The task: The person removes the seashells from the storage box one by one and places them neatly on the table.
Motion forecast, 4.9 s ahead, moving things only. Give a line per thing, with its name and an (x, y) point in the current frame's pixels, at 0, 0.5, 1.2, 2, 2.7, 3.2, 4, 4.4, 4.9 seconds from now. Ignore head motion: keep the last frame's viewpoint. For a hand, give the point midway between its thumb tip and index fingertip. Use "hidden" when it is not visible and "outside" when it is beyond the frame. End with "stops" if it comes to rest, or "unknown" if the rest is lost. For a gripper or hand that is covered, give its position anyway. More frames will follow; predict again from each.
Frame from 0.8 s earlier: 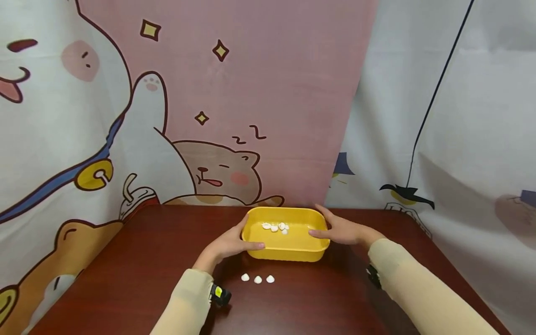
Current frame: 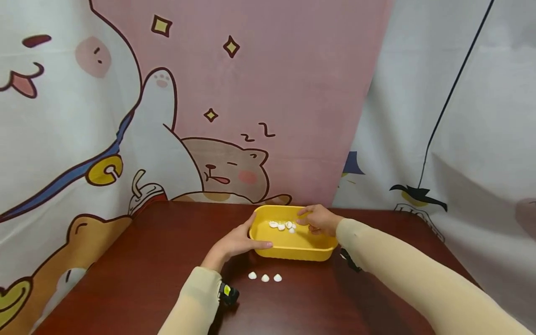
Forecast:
small white seashell: (294, 226) (294, 226) hidden hidden (297, 233) (297, 234) (292, 236) (297, 222) (289, 239)
right hand: (302, 219) (301, 226) (299, 232) (301, 236) (301, 236) (302, 237) (298, 239) (302, 223) (295, 242)

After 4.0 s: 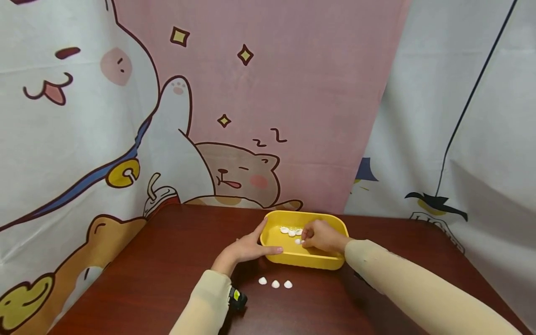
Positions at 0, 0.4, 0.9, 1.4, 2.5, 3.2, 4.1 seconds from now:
small white seashell: (303, 242) (308, 227) (300, 244) (296, 284) stops
right hand: (309, 245) (313, 229) (306, 247) (300, 286) (304, 287) (304, 234) (303, 235)

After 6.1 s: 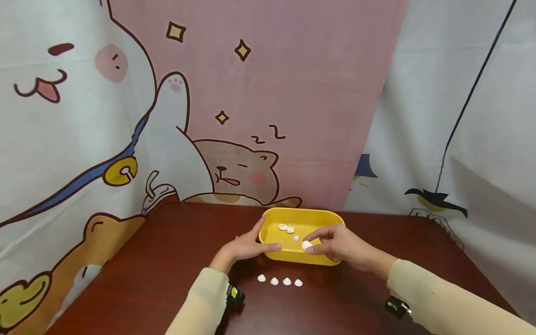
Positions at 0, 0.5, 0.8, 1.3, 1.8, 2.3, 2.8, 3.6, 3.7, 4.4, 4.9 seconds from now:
larger white seashell: (307, 245) (307, 278) (308, 281) (310, 283) stops
right hand: (311, 248) (309, 282) (310, 285) (313, 286) (313, 285) (314, 287) (315, 287) (309, 278) (303, 266) (289, 222) (285, 220)

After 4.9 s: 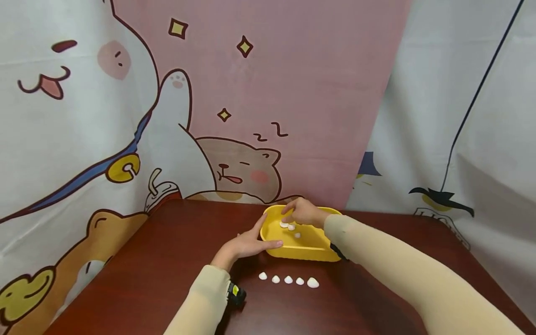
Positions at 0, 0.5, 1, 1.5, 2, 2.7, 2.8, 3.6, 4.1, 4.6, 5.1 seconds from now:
larger white seashell: (284, 225) (284, 225) (284, 225) (285, 227) (282, 231) (277, 236) (278, 235) (279, 232) (279, 230) (280, 229) (275, 220)
right hand: (287, 219) (280, 210) (280, 220) (287, 226) (287, 227) (287, 237) (286, 237) (284, 235) (284, 232) (285, 232) (281, 222)

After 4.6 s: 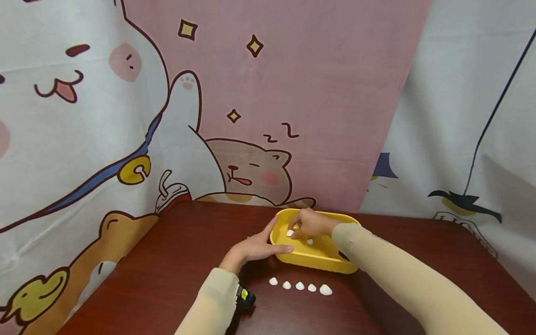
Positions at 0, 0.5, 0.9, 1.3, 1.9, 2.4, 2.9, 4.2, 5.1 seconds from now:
larger white seashell: (291, 233) (286, 223) (291, 209) (308, 211) (332, 238) (343, 277) (345, 292) (340, 290) (339, 291)
right hand: (295, 236) (292, 226) (296, 213) (312, 215) (338, 242) (349, 281) (350, 297) (345, 294) (347, 294)

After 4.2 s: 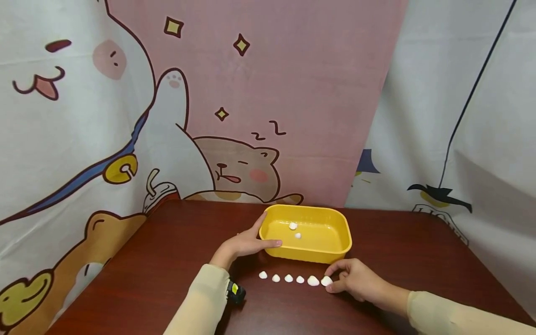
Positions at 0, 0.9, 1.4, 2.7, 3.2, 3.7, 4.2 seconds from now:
right hand: (331, 284) (333, 284) (332, 284) (303, 214) (296, 225) (298, 230) (299, 230)

